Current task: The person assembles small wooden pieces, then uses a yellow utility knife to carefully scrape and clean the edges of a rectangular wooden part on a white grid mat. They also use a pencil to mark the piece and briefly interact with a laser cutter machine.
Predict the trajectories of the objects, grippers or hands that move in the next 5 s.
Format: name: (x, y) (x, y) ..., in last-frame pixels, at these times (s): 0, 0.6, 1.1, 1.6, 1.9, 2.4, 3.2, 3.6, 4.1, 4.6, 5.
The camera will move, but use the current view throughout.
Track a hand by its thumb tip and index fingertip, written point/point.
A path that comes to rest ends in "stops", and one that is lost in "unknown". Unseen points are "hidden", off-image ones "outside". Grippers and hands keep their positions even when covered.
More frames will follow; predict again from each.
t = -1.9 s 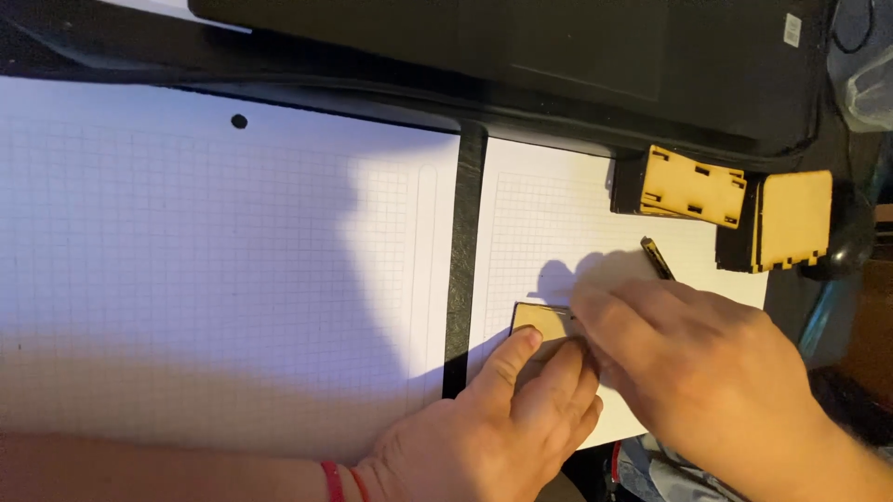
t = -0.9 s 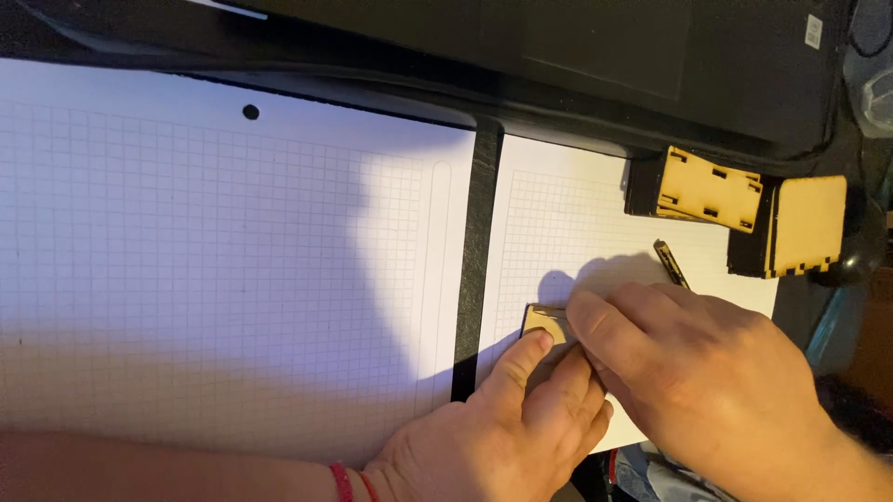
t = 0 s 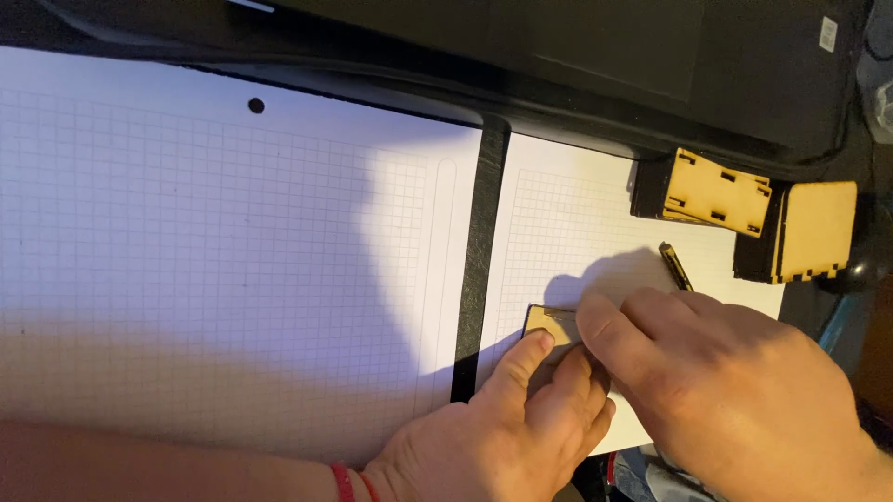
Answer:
rectangular slotted wooden panel: (562, 329) (562, 330) (560, 330) (558, 331) (558, 331) (560, 332) (582, 332) (591, 337) (638, 355) (646, 348) (640, 343)
yellow utility knife: (565, 317) (565, 314) (561, 318) (560, 318) (560, 319) (564, 323) (640, 370) (684, 398) (668, 369) (600, 378) (597, 377)
left hand: (565, 404)/(592, 364) (560, 385)/(583, 361) (557, 388)/(584, 364) (553, 392)/(582, 362) (546, 389)/(586, 359) (575, 401)/(604, 363) (559, 395)/(592, 369) (623, 431)/(607, 399) (647, 482)/(619, 458) (578, 423)/(597, 393) (580, 407)/(601, 387)
right hand: (642, 351)/(605, 315) (618, 337)/(594, 312) (626, 331)/(592, 312) (622, 335)/(591, 311) (640, 341)/(590, 311) (640, 339)/(598, 315) (654, 359)/(640, 313) (687, 410)/(692, 336) (664, 385)/(654, 318) (606, 412)/(612, 390) (604, 412)/(618, 403)

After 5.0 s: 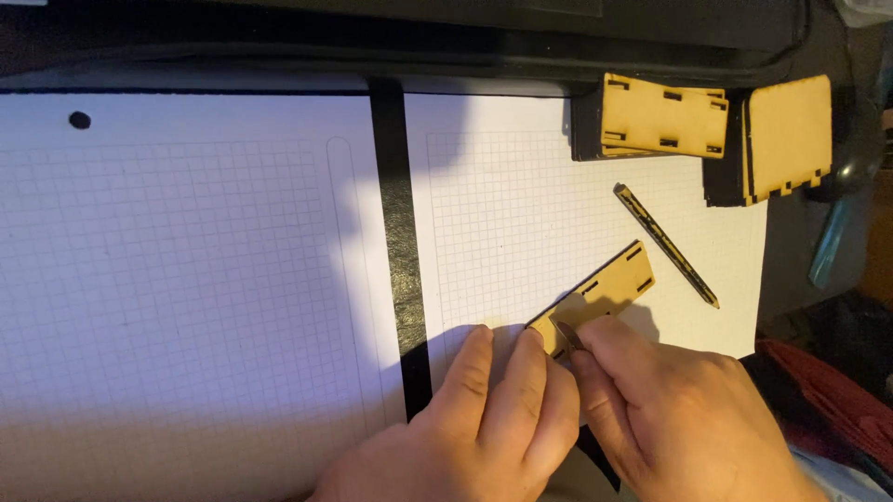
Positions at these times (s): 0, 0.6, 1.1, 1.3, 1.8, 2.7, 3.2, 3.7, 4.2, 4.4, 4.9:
rectangular slotted wooden panel: (593, 297) (591, 294) (591, 300) (593, 298) (583, 324) (563, 321) (558, 320) (561, 318) (555, 318) (541, 316) (532, 321)
yellow utility knife: (569, 337) (571, 332) (572, 332) (572, 328) (728, 383) (695, 362) (651, 336) (650, 354) (608, 343) (590, 316) (542, 307)
left hand: (539, 377)/(558, 352) (546, 377)/(559, 345) (525, 353)/(551, 345) (530, 377)/(547, 348) (560, 419)/(564, 351) (537, 442)/(584, 392) (536, 430)/(584, 391) (534, 427)/(584, 387) (537, 438)/(582, 388) (539, 452)/(581, 394) (543, 423)/(580, 382)
right hand: (580, 373)/(595, 361) (578, 367)/(608, 368) (590, 367)/(626, 378) (590, 366)/(618, 356) (735, 357)/(665, 299) (708, 413)/(680, 312) (670, 373)/(628, 306) (667, 400)/(614, 312) (629, 371)/(588, 350) (594, 355)/(582, 290) (590, 332)/(552, 280)

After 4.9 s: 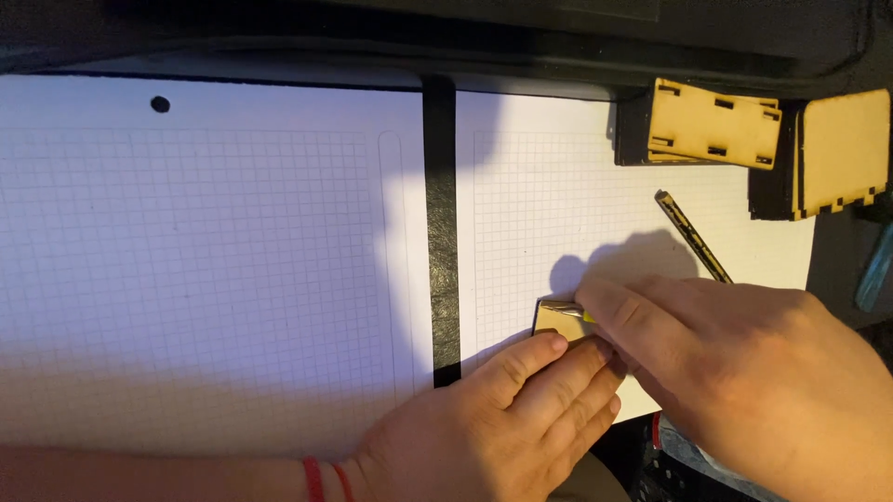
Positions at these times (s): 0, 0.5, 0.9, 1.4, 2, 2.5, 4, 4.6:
yellow utility knife: (580, 314) (579, 313) (575, 311) (581, 314) (579, 313) (580, 314) (589, 309) (613, 316)
right hand: (628, 341)/(592, 287) (652, 326)/(583, 286) (674, 342)/(594, 291) (640, 335)/(595, 288) (636, 332)/(588, 291) (646, 328)/(591, 289) (694, 348)/(615, 288) (642, 353)/(623, 289)

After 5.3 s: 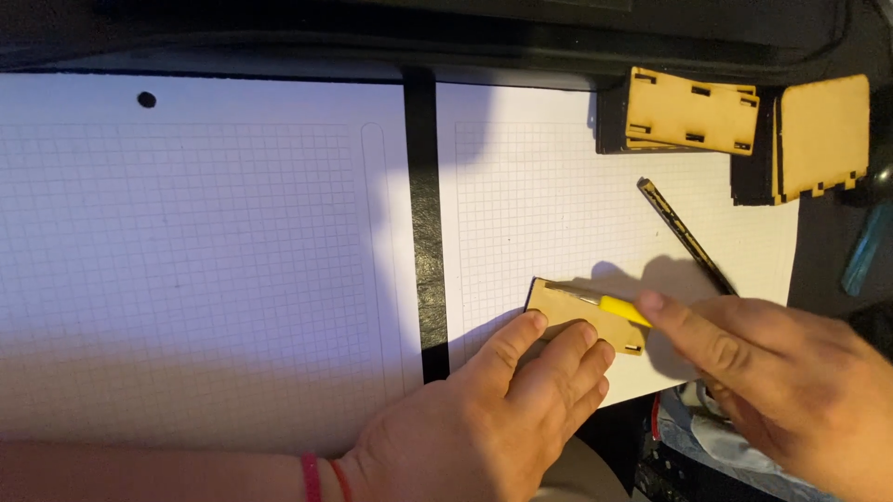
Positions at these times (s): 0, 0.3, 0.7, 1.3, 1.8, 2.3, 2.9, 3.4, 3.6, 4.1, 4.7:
yellow utility knife: (619, 307) (627, 309) (629, 311) (639, 314) (621, 314) (619, 314) (627, 316) (633, 320) (649, 324) (657, 274) (712, 335)
left hand: (562, 427)/(606, 370) (559, 433)/(608, 377) (555, 428)/(606, 376) (554, 437)/(606, 376) (558, 417)/(606, 370) (557, 422)/(605, 373) (556, 437)/(607, 377) (553, 433)/(605, 374) (557, 422)/(604, 376) (592, 410)/(592, 389) (596, 408)/(606, 396)
right hand: (713, 353)/(656, 300) (727, 346)/(664, 302) (742, 353)/(668, 304) (730, 351)/(679, 304) (691, 355)/(660, 308) (693, 353)/(658, 309) (732, 357)/(663, 311) (736, 369)/(672, 313) (734, 369)/(686, 318) (723, 319)/(699, 275) (720, 372)/(724, 323)

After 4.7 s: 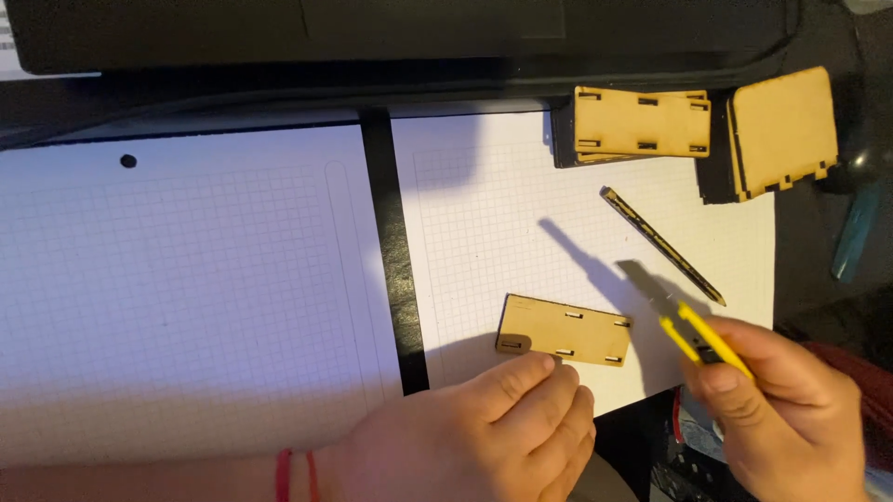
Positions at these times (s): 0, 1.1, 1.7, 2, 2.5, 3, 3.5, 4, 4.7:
rectangular slotted wooden panel: (564, 330) (585, 291) stops
yellow utility knife: (694, 335) (667, 388) (655, 379) (654, 372) (580, 331) stops
left hand: (567, 416)/(578, 404) (571, 425)/(570, 406) (567, 426)/(569, 407) (558, 441)/(583, 402) (548, 410)/(584, 367) (548, 432)/(581, 381) (545, 412)/(571, 383) (545, 425)/(585, 379) (542, 420)/(588, 370)
right hand: (703, 371)/(705, 322) (683, 417)/(666, 359) (679, 439)/(650, 339) (639, 400)/(621, 327) (594, 376)/(622, 359) (596, 373)/(619, 358) (593, 376)/(622, 368) (616, 375)/(631, 366) (603, 365)/(629, 367)

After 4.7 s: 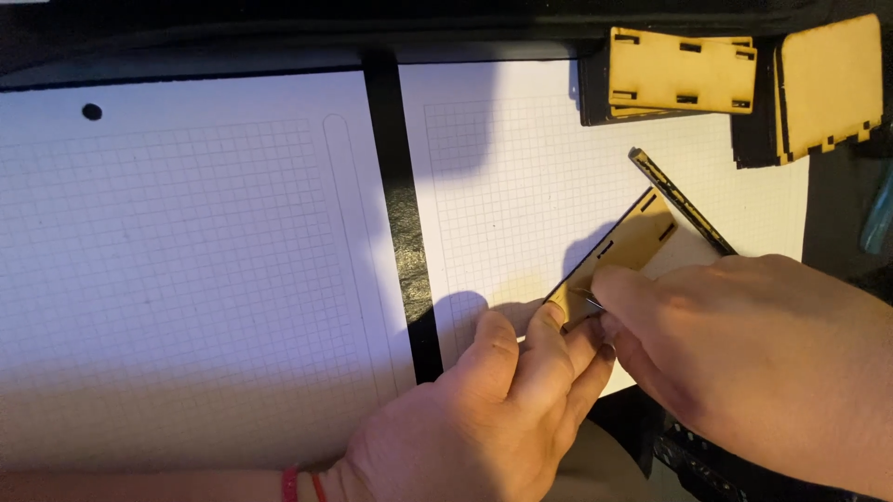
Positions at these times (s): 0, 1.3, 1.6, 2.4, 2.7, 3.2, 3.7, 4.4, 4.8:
rectangular slotted wooden panel: (613, 257) (577, 301) (576, 293) (582, 289) (584, 292) stops
yellow utility knife: (593, 301) (656, 307) (617, 294) (590, 284) stops
left hand: (558, 398)/(608, 345) (565, 365)/(563, 329) (589, 421)/(576, 308) (563, 291)/(569, 282) (569, 304)/(570, 284) (566, 343)/(580, 301) (578, 346)/(586, 302) (567, 351)/(574, 308) (568, 352)/(577, 307)
right hand: (620, 340)/(649, 342) (676, 341)/(649, 297) (625, 306)/(625, 264) (643, 298)/(613, 265) (654, 294)/(637, 276) (678, 298)/(648, 288) (679, 294)/(647, 288) (665, 299)/(632, 274) (644, 294)/(626, 271)

